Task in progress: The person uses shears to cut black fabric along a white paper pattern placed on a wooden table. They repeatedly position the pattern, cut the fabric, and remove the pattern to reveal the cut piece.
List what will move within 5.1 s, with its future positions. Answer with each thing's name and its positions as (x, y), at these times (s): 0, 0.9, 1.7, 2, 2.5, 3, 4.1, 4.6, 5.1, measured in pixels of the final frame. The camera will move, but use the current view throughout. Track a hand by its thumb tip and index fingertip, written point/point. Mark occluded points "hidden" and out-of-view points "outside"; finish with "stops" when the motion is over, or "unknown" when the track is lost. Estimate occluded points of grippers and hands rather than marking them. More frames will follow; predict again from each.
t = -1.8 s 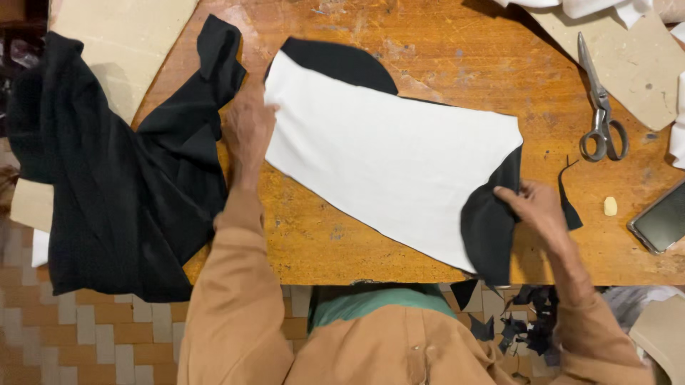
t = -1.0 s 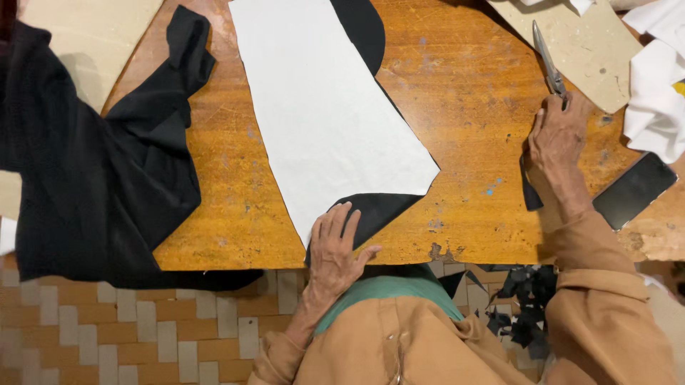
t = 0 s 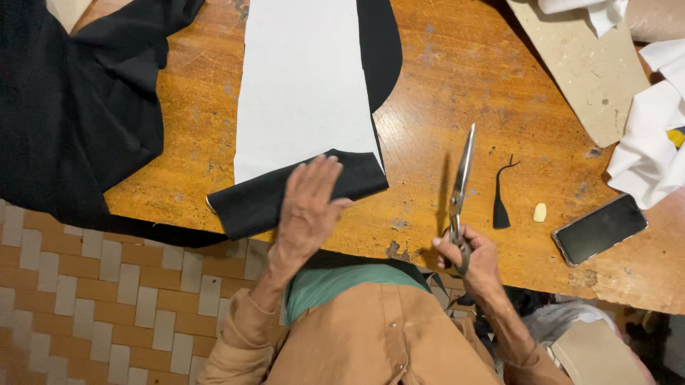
metal tailor's shears: (458, 205) (417, 210) (411, 192) (407, 193) (398, 173) (395, 153) (389, 119) (386, 125) (485, 177)
left hand: (346, 197)/(334, 166) (391, 210)/(397, 193) (385, 207)/(388, 191) (381, 206)/(383, 189) (375, 201)/(379, 185) (371, 201)/(377, 187) (366, 199)/(373, 191) (365, 198)/(373, 190) (347, 222)/(339, 192)
right hand: (438, 244)/(444, 245) (421, 237)/(418, 255) (416, 214)/(416, 238) (408, 217)/(409, 239) (397, 199)/(395, 221) (401, 175)/(394, 203) (395, 142)/(402, 176) (395, 148)/(393, 179) (464, 208)/(474, 213)

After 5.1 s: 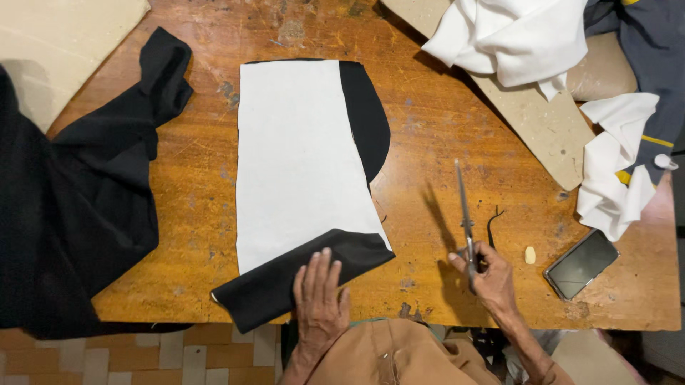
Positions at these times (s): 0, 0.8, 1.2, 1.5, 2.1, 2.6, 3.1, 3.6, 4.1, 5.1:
wide white sleeve pattern: (300, 166) (306, 193) (333, 159) stops
black fabric sleeve piece: (294, 280) (290, 271) (275, 231) (266, 213) stops
metal tailor's shears: (467, 227) (391, 187) (421, 220) (414, 276) (380, 240) (378, 240) (374, 219) (369, 206) (363, 192) (474, 126)
curved black fabric offcut: (367, 120) (372, 189) (381, 191) stops
left hand: (345, 288)/(336, 260) (241, 237)/(241, 231) (363, 254)/(355, 222) (356, 237)/(355, 221) (355, 248)/(357, 234) (356, 249)/(357, 236) (352, 253)/(357, 240) (353, 254)/(358, 242) (351, 254)/(356, 242) (292, 187)/(273, 161)
right hand: (452, 257)/(461, 260) (387, 214)/(394, 209) (412, 247)/(415, 246) (431, 308)/(422, 324) (393, 268)/(392, 293) (383, 271)/(391, 298) (379, 252)/(376, 273) (377, 236)/(370, 256) (373, 223)/(364, 245) (377, 162)/(375, 154)

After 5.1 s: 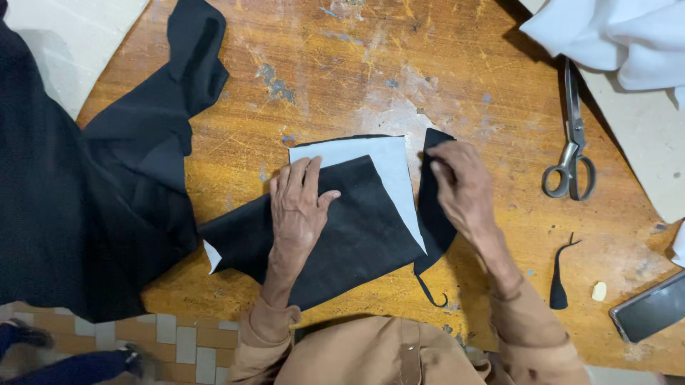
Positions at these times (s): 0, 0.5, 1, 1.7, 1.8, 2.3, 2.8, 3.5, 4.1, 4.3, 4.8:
wide white sleeve pattern: (385, 160) (345, 191) (298, 222) (360, 180) (358, 173) (402, 138) (451, 139) (415, 147) (274, 174) (319, 218) (234, 112)
black fabric sleeve piece: (337, 235) (298, 255) (318, 235) (340, 257) (347, 258) (348, 226) (263, 188) (411, 229) (343, 162) (331, 152) (303, 151)
curved black fabric offcut: (433, 203) (433, 203) (433, 203) (433, 203) (433, 203) (433, 203) (433, 203) (433, 203) (433, 203) (433, 203) (347, 127)
left hand: (337, 190)/(317, 159) (367, 274)/(353, 265) (352, 262)/(338, 270) (331, 230)/(327, 211) (351, 261)/(354, 218) (270, 221)/(271, 204) (209, 209)/(204, 209) (238, 150)/(208, 120) (226, 137)/(234, 117) (256, 149)/(236, 115) (218, 172)/(211, 136)
right hand: (436, 164)/(434, 155) (377, 163)/(383, 160) (380, 247)/(363, 244) (389, 155)/(394, 132) (380, 153)/(390, 117) (430, 112)/(418, 90) (607, 200)/(629, 162) (562, 220)/(581, 199) (304, 183)/(317, 119) (389, 161)/(425, 135) (327, 163)/(353, 119)

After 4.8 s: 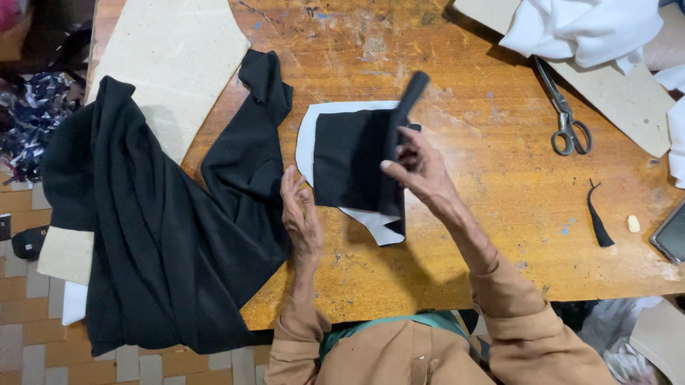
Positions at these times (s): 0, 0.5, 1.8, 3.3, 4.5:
wide white sleeve pattern: (307, 144) (300, 137) (295, 126) (394, 73) (394, 73)
black fabric sleeve piece: (369, 160) (346, 168) (343, 127) (379, 52) (379, 52)
curved black fabric offcut: (402, 134) (346, 148) (544, 134) stops
large black fabric length: (161, 225) (161, 225) (161, 225) (248, 266) (234, 263)
left hand: (305, 190)/(289, 168) (328, 191)/(306, 169) (331, 194)/(316, 179) (377, 287)/(368, 271) outside
right hand: (390, 166)/(399, 133) (364, 148)/(394, 127) (360, 120)/(350, 85) (428, 203)/(436, 166) (551, 215)/(558, 210)

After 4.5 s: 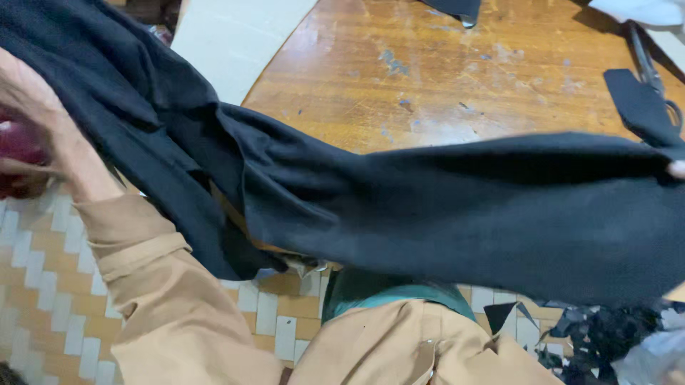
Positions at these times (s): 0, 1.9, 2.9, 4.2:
large black fabric length: (289, 187) (312, 204) (308, 165) (329, 167)
left hand: (55, 25)/outside (177, 76)/(175, 78) (402, 169)/(398, 135) (360, 148)/(348, 116)
right hand: (620, 203)/(630, 200) (571, 204)/(581, 207) (433, 188)/(457, 153) (647, 183)/(661, 192)

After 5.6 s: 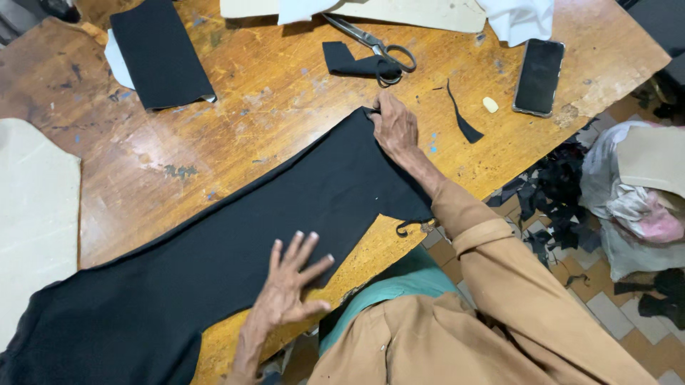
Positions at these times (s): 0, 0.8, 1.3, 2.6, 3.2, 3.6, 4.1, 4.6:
narrow white tapered pattern: (519, 19) outside (481, 156) (306, 244) (306, 241) (298, 251) (292, 219) (293, 220)
left hand: (330, 311)/(327, 267) (351, 276)/(341, 253) (401, 207)/(343, 177) (251, 315)/(243, 289) (216, 306)/(220, 297) (129, 299)/(136, 300) (180, 265)/(167, 266) (195, 264)/(176, 259)
right hand: (366, 106)/(376, 99) outside (497, 146)/(460, 123) (411, 182)/(410, 167) (401, 173)/(401, 163) (394, 147)/(402, 148) (386, 142)/(391, 125) (387, 152)/(388, 145)

